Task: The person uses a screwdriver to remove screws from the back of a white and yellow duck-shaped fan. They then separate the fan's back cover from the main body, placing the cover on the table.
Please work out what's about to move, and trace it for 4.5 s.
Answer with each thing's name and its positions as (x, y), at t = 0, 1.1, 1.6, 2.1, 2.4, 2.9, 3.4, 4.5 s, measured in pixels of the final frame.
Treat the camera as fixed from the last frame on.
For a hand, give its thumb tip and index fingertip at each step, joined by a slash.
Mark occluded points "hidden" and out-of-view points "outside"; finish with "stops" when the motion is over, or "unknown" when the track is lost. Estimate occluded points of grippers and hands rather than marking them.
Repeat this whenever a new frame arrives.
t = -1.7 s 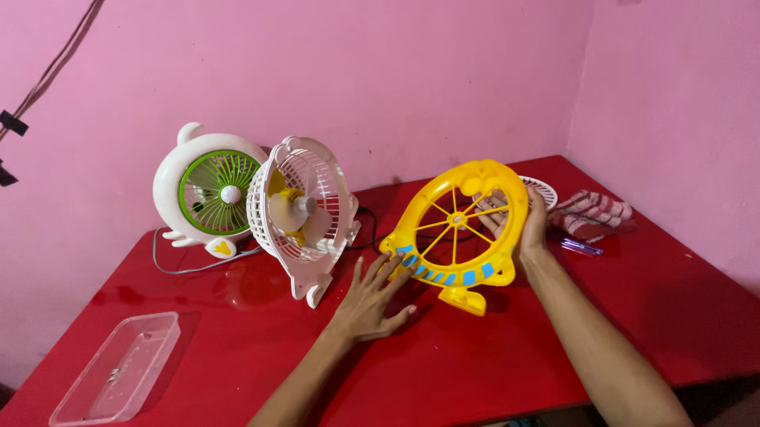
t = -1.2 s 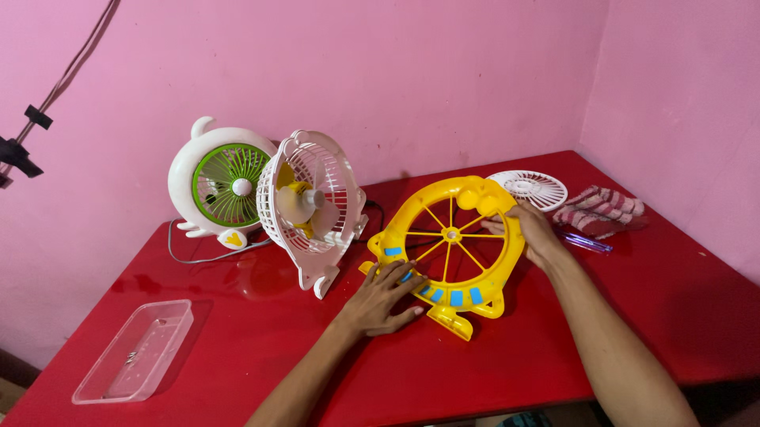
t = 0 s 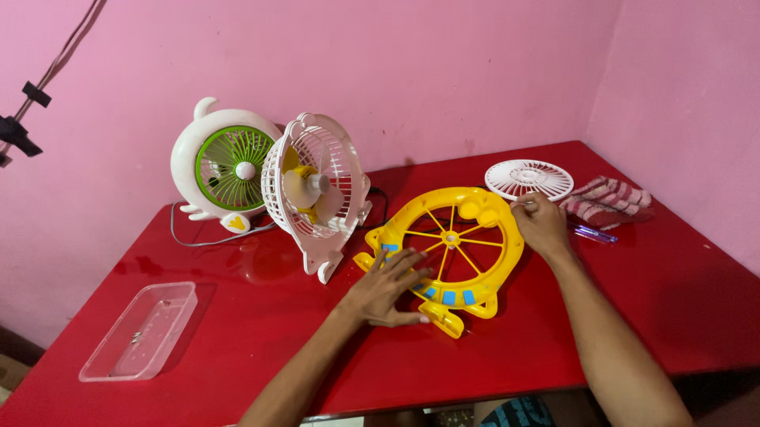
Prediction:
purple toothbrush: (594, 234) (594, 234) (594, 234) (594, 234) (594, 234) (562, 227) (570, 212) (495, 236)
left hand: (426, 322)/(427, 270) (296, 231)/(269, 202) (307, 230)/(277, 204) (400, 279)/(405, 239) (452, 284)/(449, 242) (444, 282)/(437, 242) (444, 279)/(437, 241) (439, 277)/(422, 242)
right hand: (515, 205)/(520, 202) (518, 213)/(522, 207) (551, 185)/(559, 174) (576, 212)/(582, 204) (571, 237)/(573, 225) (582, 238)/(579, 227) (603, 224)/(601, 213) (520, 244)/(511, 231)

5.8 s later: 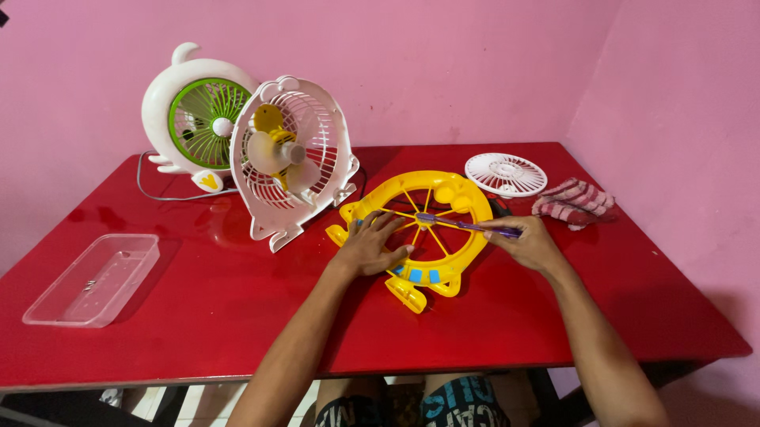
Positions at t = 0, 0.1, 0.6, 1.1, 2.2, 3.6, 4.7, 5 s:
left hand: (411, 252)/(401, 219) (411, 250)/(399, 219) (371, 270)/(355, 222) (232, 256)/(172, 212) (243, 220)/(179, 171) (404, 256)/(392, 222) stops

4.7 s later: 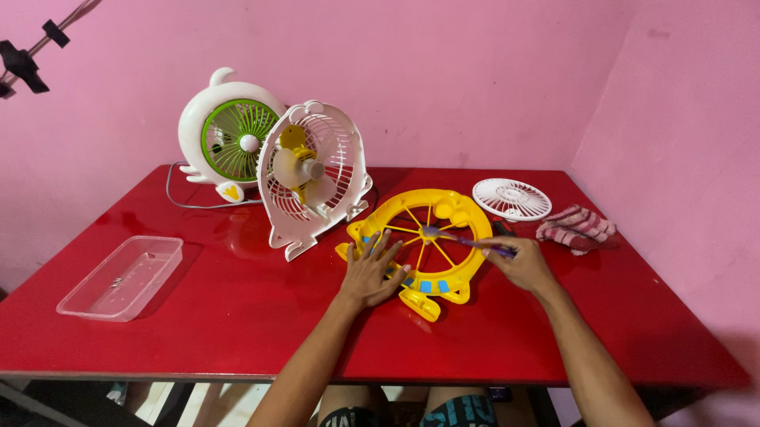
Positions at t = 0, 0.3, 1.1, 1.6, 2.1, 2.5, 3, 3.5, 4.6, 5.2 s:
purple toothbrush: (468, 242) (469, 242) (477, 235) (489, 229) (491, 227) (478, 234) (469, 239) (468, 241) (480, 236) (469, 241)
right hand: (485, 253)/(480, 241) (484, 253)/(480, 241) (492, 247)/(488, 235) (501, 242)/(502, 230) (504, 240)/(504, 228) (493, 247)/(490, 234) (485, 252)/(481, 241) (484, 252)/(480, 241) (497, 248)/(494, 236) (486, 252)/(482, 241)

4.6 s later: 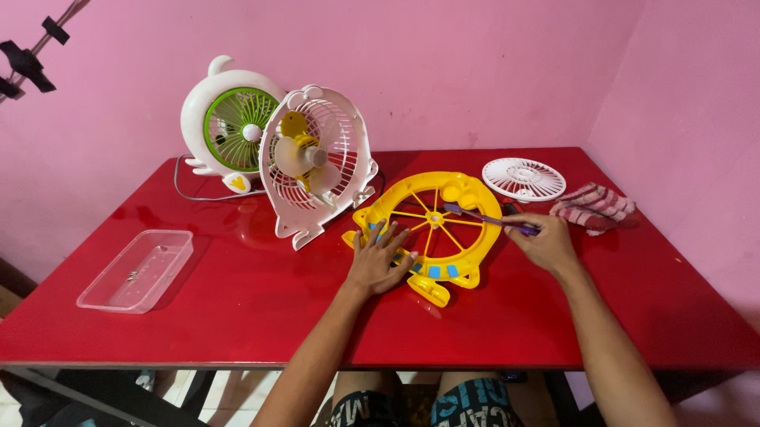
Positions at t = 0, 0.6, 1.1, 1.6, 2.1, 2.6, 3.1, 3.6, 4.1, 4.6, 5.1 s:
purple toothbrush: (490, 219) (479, 225) (478, 227) (487, 223) (483, 224) (483, 225) (495, 227) (509, 226) (486, 227) (506, 225) (497, 228)
right hand: (509, 231)/(506, 219) (497, 235)/(493, 225) (495, 238)/(490, 228) (504, 235)/(500, 223) (498, 234)/(494, 224) (502, 236)/(498, 226) (515, 237)/(510, 227) (534, 235)/(530, 226) (504, 236)/(500, 227) (531, 234)/(527, 224) (519, 237)/(516, 226)

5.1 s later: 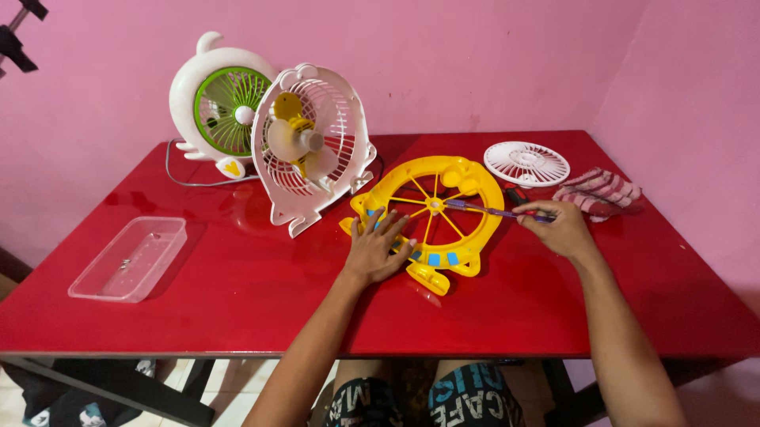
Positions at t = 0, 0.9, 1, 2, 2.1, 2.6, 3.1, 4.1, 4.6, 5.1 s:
purple toothbrush: (499, 212) (488, 210) (484, 209) (504, 212) (514, 211) (479, 216) (495, 231) (481, 215) (499, 226) (495, 218)
right hand: (521, 221)/(518, 210) (506, 219)/(502, 211) (502, 220)/(498, 212) (525, 219)/(522, 210) (539, 217)/(533, 209) (501, 226)/(496, 219) (523, 233)/(514, 226) (501, 223)/(497, 216) (528, 227)/(520, 220) (520, 224)/(515, 217)

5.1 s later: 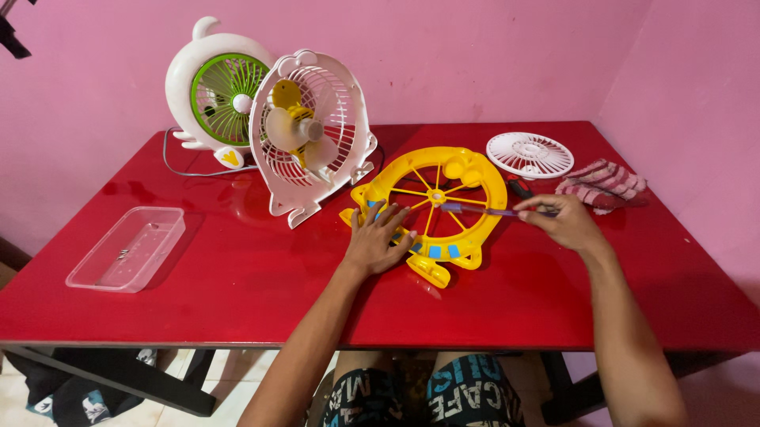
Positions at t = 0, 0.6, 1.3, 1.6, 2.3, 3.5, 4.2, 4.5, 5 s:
purple toothbrush: (498, 211) (485, 204) (498, 219) (492, 200) (483, 188) (472, 214) (479, 198) stops
right hand: (523, 217)/(517, 210) (505, 211)/(500, 204) (525, 221)/(517, 214) (511, 210)/(512, 199) (501, 195)/(502, 187) (492, 215)/(490, 210) (497, 205)/(499, 200) (496, 202)/(497, 196) (499, 198)/(500, 192)

